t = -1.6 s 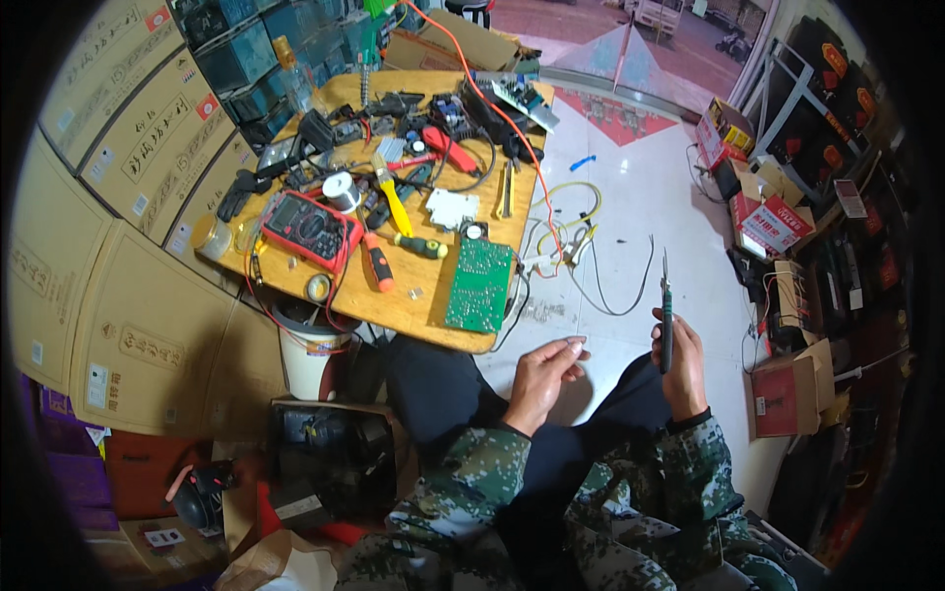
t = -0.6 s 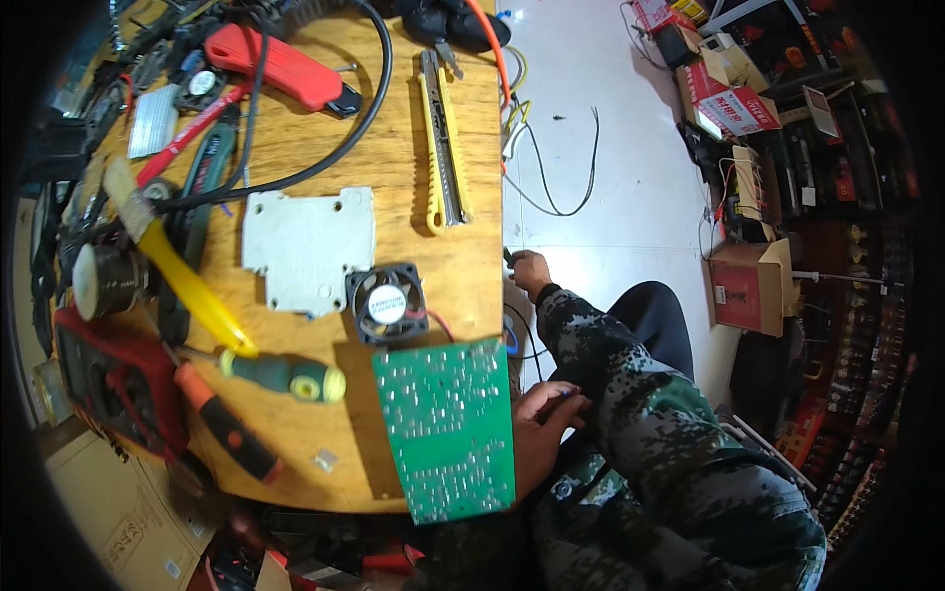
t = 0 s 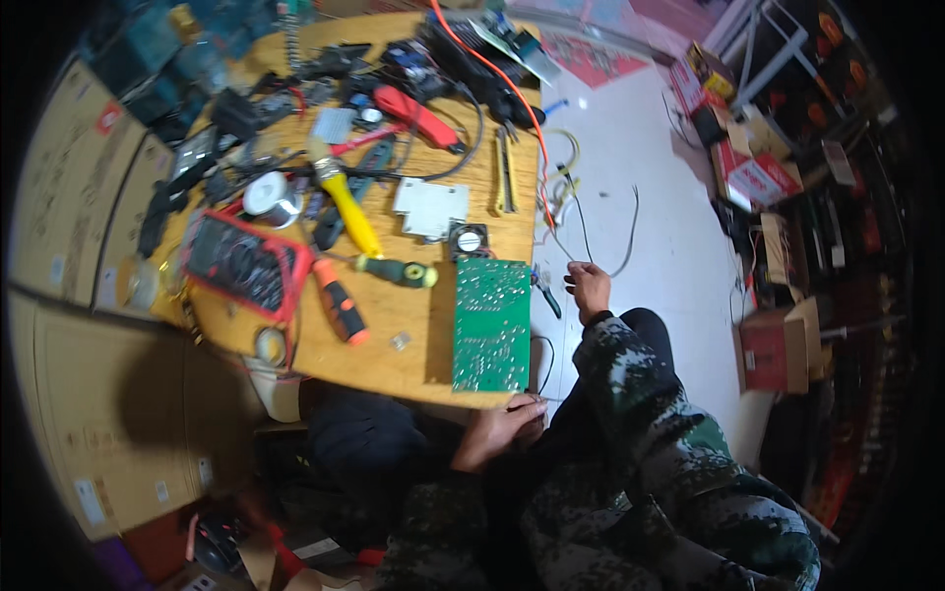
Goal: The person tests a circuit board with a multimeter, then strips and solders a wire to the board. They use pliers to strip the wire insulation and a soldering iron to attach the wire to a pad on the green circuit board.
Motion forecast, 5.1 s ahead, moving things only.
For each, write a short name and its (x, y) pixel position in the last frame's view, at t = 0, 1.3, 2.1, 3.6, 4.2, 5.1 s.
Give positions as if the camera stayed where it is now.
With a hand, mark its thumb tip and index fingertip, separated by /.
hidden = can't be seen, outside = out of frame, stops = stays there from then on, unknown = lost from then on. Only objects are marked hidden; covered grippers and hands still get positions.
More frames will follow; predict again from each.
black cable with blue wire end: (545, 378) hidden (504, 431) (522, 400) (544, 403) (551, 411)
clear jar of rosin: (143, 285) (143, 285) (143, 285) (385, 485) (503, 463) (525, 451)
gold jar lid: (128, 282) (128, 282) (128, 282) (386, 479) (550, 446) (562, 432)
left hand: (541, 405)/(542, 406) (468, 447)/(477, 440) (495, 452)/(500, 441) (428, 515)/(340, 420) (498, 533)/(470, 403) (496, 484)/(507, 379)
right hand: (572, 263)/(567, 267) (482, 440)/(477, 436) (519, 463)/(522, 447) (493, 489)/(482, 418) (516, 518)/(518, 395) (529, 511)/(539, 366)

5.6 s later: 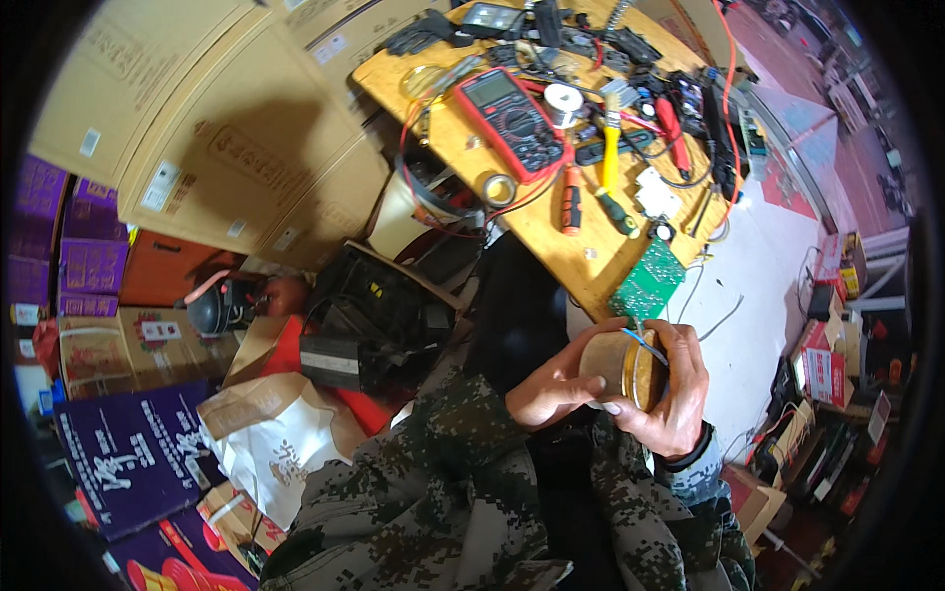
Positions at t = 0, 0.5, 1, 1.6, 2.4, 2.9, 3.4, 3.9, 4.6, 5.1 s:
black cable with blue wire end: (650, 349) (644, 349) (613, 364) (727, 325) (702, 342) (628, 341) (649, 349) (656, 357) (539, 310) (485, 320)
clear jar of rosin: (611, 366) (613, 365) (595, 375) (547, 303) (574, 258) stops
gold jar lid: (644, 369) (640, 372) (625, 381) (702, 356) (662, 367) (591, 366) (398, 136) (382, 73) stops
left hand: (598, 374)/(626, 325) (587, 378)/(622, 330) (562, 350)/(624, 353) (524, 350)/(554, 269) (569, 299)/(546, 225) (580, 423)/(596, 323) (434, 170)/(386, 121) (406, 81)/(351, 71) (515, 296)/(536, 299) (483, 327)/(499, 322)
right hand: (602, 405)/(654, 324) (601, 402)/(655, 325) (582, 421)/(638, 329) (723, 374)/(694, 314) (670, 388)/(660, 331) (595, 402)/(594, 326) (633, 384)/(601, 340) (627, 386)/(585, 371) (566, 291)/(567, 210) outside

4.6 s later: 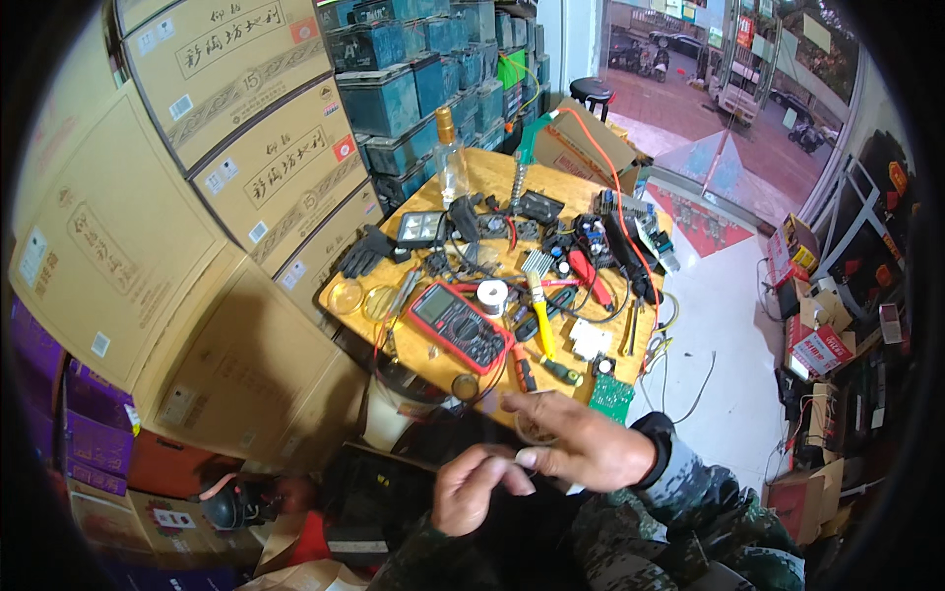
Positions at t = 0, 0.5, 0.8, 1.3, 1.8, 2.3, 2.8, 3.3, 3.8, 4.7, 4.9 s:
black cable with blue wire end: (520, 467) (485, 483) (484, 477) (475, 475) (455, 459) (475, 484) (508, 428) (516, 418) stops
green soldering iron: (529, 142) (527, 143) (534, 145) (576, 98) (781, 314) (796, 555) (691, 466) (635, 457) (613, 450) (604, 444) (603, 444)
left hand: (498, 463)/(515, 460) (486, 488)/(497, 481) (480, 483)/(490, 476) (470, 480)/(484, 472) (450, 476)/(472, 482) (462, 476)/(486, 464) (494, 442)/(501, 443) (506, 426)/(504, 432) (505, 430)/(502, 433) stops
right hand: (528, 454)/(513, 398) (531, 141)/(542, 151) (526, 133)/(534, 142) (577, 83)/(583, 88) (831, 300)/(828, 274) unknown

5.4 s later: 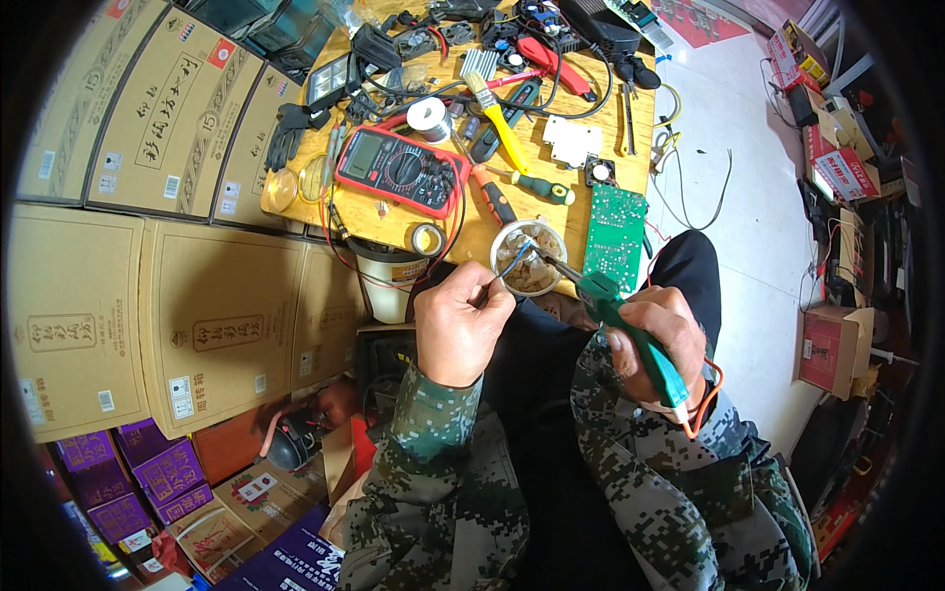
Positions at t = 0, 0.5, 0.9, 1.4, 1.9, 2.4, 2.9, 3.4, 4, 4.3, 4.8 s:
green soldering iron: (608, 301) (611, 301) (633, 303) (616, 301) (612, 299) (622, 299) (624, 305) (612, 298) (617, 304) (612, 305) (608, 302)
right hand: (605, 335)/(626, 311) (610, 333)/(632, 312) (633, 335)/(657, 313) (618, 328)/(639, 307) (612, 325)/(632, 305) (621, 327)/(648, 304) (627, 330)/(648, 309) (614, 326)/(635, 302) (614, 328)/(640, 307) (605, 333)/(631, 311) (601, 331)/(626, 306)

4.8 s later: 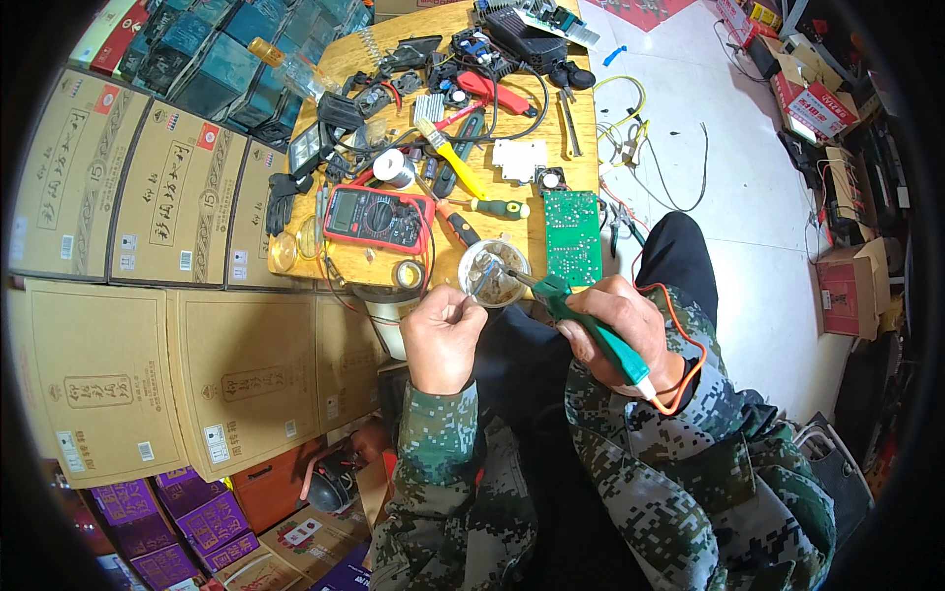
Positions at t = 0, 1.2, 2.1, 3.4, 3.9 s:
black cable with blue wire end: (475, 288) (468, 298) (518, 310) (537, 309) (538, 301)
green soldering iron: (561, 298) (629, 231) (666, 215) (686, 216) (689, 206)
left hand: (471, 306)/(471, 309) (455, 319)/(461, 323) (517, 320)/(519, 308) (540, 316)/(539, 304) (540, 307)/(539, 304)
right hand: (564, 327)/(575, 299) (666, 223)/(655, 209) (696, 207)/(681, 201) (724, 215)/(707, 200) (723, 203)/(706, 188)

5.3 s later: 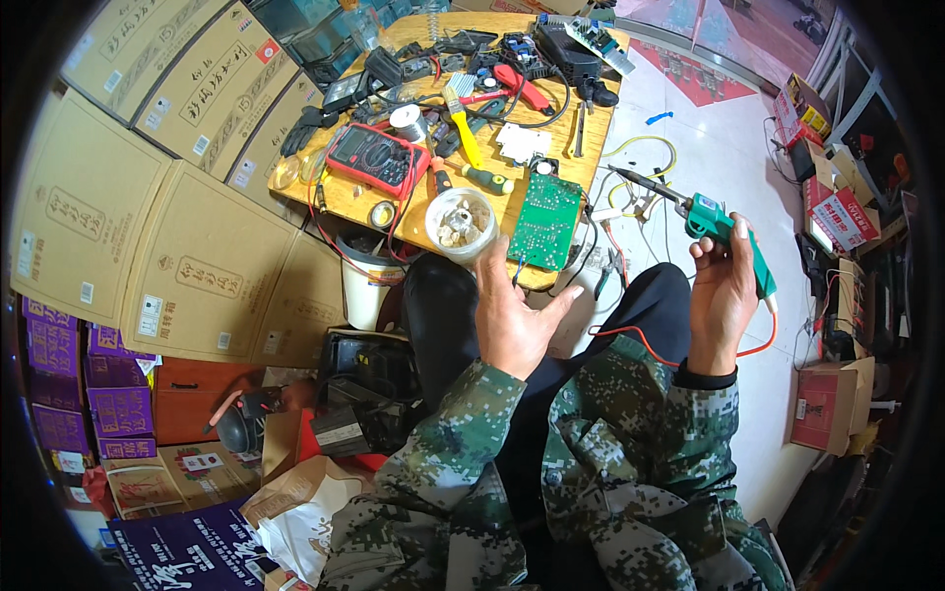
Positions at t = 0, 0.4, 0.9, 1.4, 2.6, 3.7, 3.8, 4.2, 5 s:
black cable with blue wire end: (517, 275) (508, 270) (480, 274) (492, 279) (492, 280) (504, 279) stops
green soldering iron: (710, 220) (704, 225) (688, 232) (691, 243) (691, 237) (683, 234) (675, 239) (661, 269) (654, 268)
left hand: (566, 288)/(509, 237) (560, 273)/(506, 234) (497, 277)/(500, 266) (494, 283)/(520, 275) (479, 287)/(487, 282) (498, 285)/(500, 280) (508, 284)/(503, 278) (519, 280)/(505, 281) (515, 278)/(507, 284)
right hand: (747, 229)/(731, 214) (741, 232)/(727, 219) (728, 232)/(714, 218) (729, 241)/(717, 227) (727, 227)/(717, 217) (720, 227)/(707, 217) (714, 232)/(702, 220) (695, 270)/(698, 253) (689, 272)/(692, 252)

